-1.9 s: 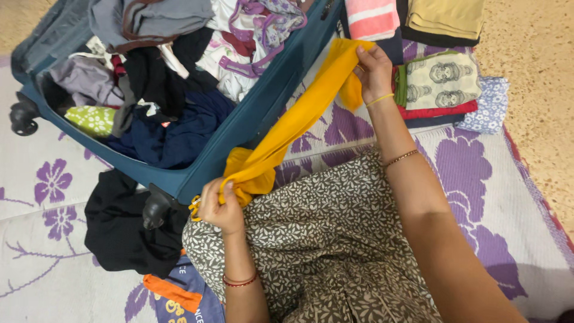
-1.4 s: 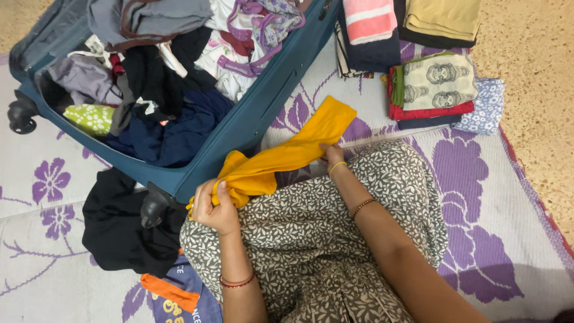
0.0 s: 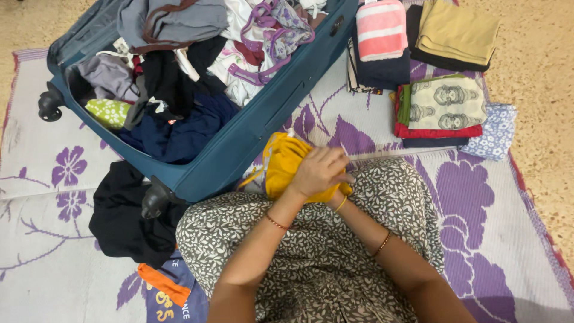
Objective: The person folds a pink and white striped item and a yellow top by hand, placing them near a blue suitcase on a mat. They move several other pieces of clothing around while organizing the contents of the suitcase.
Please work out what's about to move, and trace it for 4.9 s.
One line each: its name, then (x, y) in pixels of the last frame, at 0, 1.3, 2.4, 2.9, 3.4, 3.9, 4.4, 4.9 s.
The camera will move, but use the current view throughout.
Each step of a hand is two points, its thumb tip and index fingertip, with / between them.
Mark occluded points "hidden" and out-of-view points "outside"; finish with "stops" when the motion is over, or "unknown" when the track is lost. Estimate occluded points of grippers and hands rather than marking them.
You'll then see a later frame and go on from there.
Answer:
yellow garment: (287, 166) (285, 165) (285, 150) (257, 144) (247, 135) (232, 134) (235, 138) (236, 141)
blue suitcase: (197, 85) (197, 85) (197, 85) (197, 85) (184, 81) (176, 79) (202, 61) (202, 61)
left hand: (351, 179)/(343, 158) (274, 161)/(272, 153) (267, 143)/(259, 120) (205, 125)/(185, 123) (207, 112)/(186, 107) (185, 106)/(165, 102) (179, 118)/(168, 116) (169, 126)/(162, 102)
right hand: (325, 162)/(315, 152) (289, 206)/(286, 183) (308, 135)/(309, 125) (304, 142)/(300, 130) (289, 114)/(282, 108) (274, 116)/(269, 112) (298, 133)/(299, 121) (353, 118)/(351, 113)

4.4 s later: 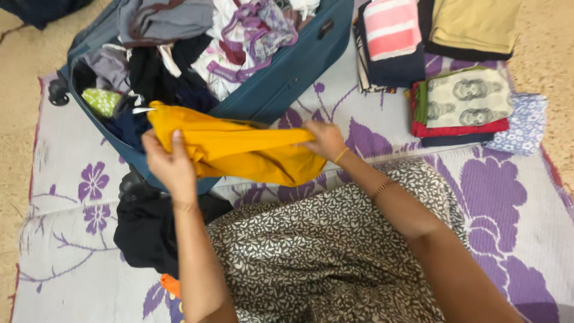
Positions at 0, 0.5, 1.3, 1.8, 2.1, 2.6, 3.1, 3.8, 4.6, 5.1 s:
yellow garment: (238, 148) (238, 151) (316, 143) (317, 143) (314, 153) (315, 150) (318, 154) (316, 153) (328, 144) (327, 143)
left hand: (177, 131)/(166, 129) (158, 143)/(152, 118) (256, 165)/(248, 168) (253, 173)/(247, 175) (257, 177)/(241, 181) (256, 173)/(240, 181) (259, 169)/(243, 175) (259, 168)/(242, 170) (266, 165)/(245, 168) (263, 171)/(246, 171)
right hand: (306, 138)/(306, 125) (365, 118)/(363, 114) (392, 115)/(387, 113) (395, 116)/(390, 115) (390, 127)/(393, 124) (378, 122)/(389, 120) (373, 130)/(376, 116) (383, 133)/(377, 112) (297, 166)/(291, 152) (296, 168)/(294, 148)

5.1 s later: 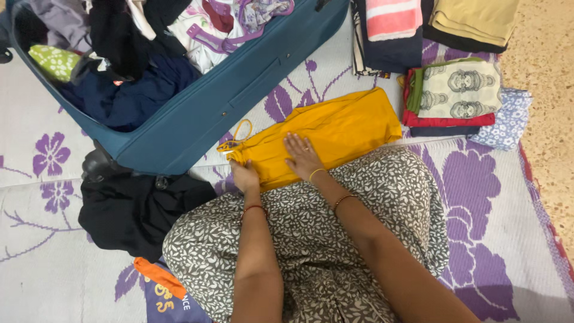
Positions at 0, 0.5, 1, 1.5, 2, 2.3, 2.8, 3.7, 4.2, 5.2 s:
yellow garment: (318, 136) (296, 146) (301, 148) (299, 148) (301, 148) (299, 153) (301, 152) (303, 150) (325, 135) (320, 140)
left hand: (250, 161)/(232, 160) (234, 165)/(214, 158) (297, 165)/(273, 147) (297, 166)/(271, 148) (297, 166)/(271, 148) (296, 168)/(270, 150) (297, 169)/(271, 151) (298, 168)/(272, 150) (289, 161)/(271, 145) (289, 165)/(271, 148)
right hand: (286, 161)/(285, 139) (309, 142)/(323, 122) (307, 145)/(311, 124) (311, 133)/(312, 129) (323, 123)/(322, 119) (349, 119)/(347, 112) (359, 107)/(366, 100) (378, 143)/(367, 111) (403, 110)/(407, 84) (315, 146)/(326, 121)

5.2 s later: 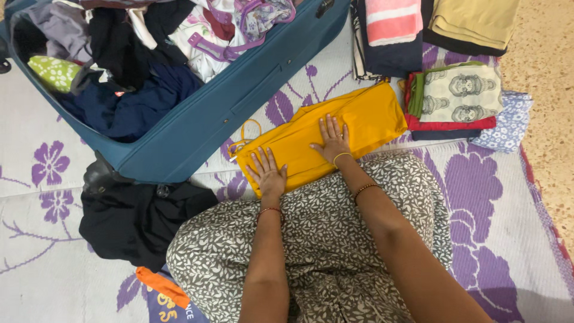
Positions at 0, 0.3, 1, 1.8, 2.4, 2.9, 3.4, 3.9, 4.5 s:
yellow garment: (316, 139) (315, 140) (322, 136) (305, 144) (302, 144) (303, 145) (302, 143) (284, 152) (281, 151)
left hand: (285, 166)/(266, 149) (283, 165)/(266, 149) (263, 163)/(241, 165) (265, 162)/(247, 151) (296, 172)/(272, 154) (298, 173)/(274, 154) (297, 173)/(273, 154) (296, 174)/(272, 155) (298, 171)/(277, 150)
right hand: (310, 145)/(321, 120) (310, 146)/(321, 120) (296, 186)/(291, 158) (345, 134)/(351, 116) (325, 156)/(321, 130) (375, 133)/(385, 107) (384, 120)/(390, 117) (312, 162)/(310, 147) (302, 155)/(303, 150)

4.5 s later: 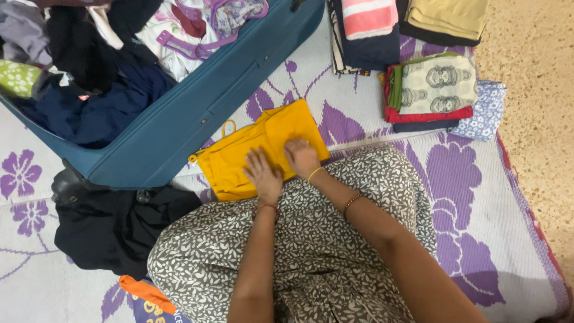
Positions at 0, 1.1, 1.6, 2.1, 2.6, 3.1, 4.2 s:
yellow garment: (265, 149) (257, 151) (258, 151) (254, 150) (306, 100) (285, 126) (280, 127)
left hand: (282, 168)/(261, 148) (293, 170)/(278, 149) (290, 162)/(279, 146) (297, 128)/(290, 110) (327, 79)/(307, 32) (211, 174)/(208, 152) (215, 169)/(196, 169)
right hand: (285, 152)/(287, 147) (288, 130)/(296, 107) (303, 145)/(309, 124) (294, 154)/(304, 129) (302, 131)/(305, 126) (327, 139)/(324, 129) (345, 123)/(359, 113)

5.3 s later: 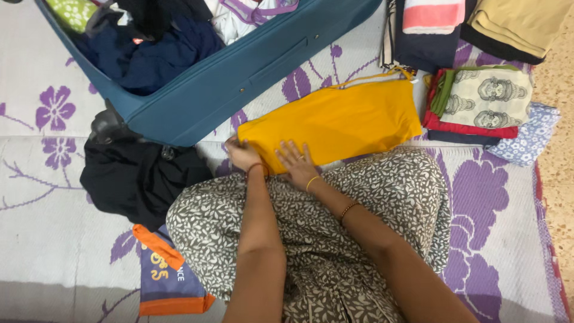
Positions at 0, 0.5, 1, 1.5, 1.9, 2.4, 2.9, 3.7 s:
left hand: (247, 141)/(237, 137) (275, 143)/(260, 128) (275, 146)/(261, 130) (266, 140)/(252, 126) (252, 138)/(232, 130) (254, 145)/(238, 141) (258, 135)/(241, 122) (299, 150)/(270, 127)
right hand: (283, 173)/(280, 148) (283, 147)/(283, 126) (323, 121)/(334, 98) (370, 110)/(388, 88) (367, 108)/(385, 86) (352, 139)/(369, 98) (347, 141)/(359, 102) (378, 135)/(376, 113)

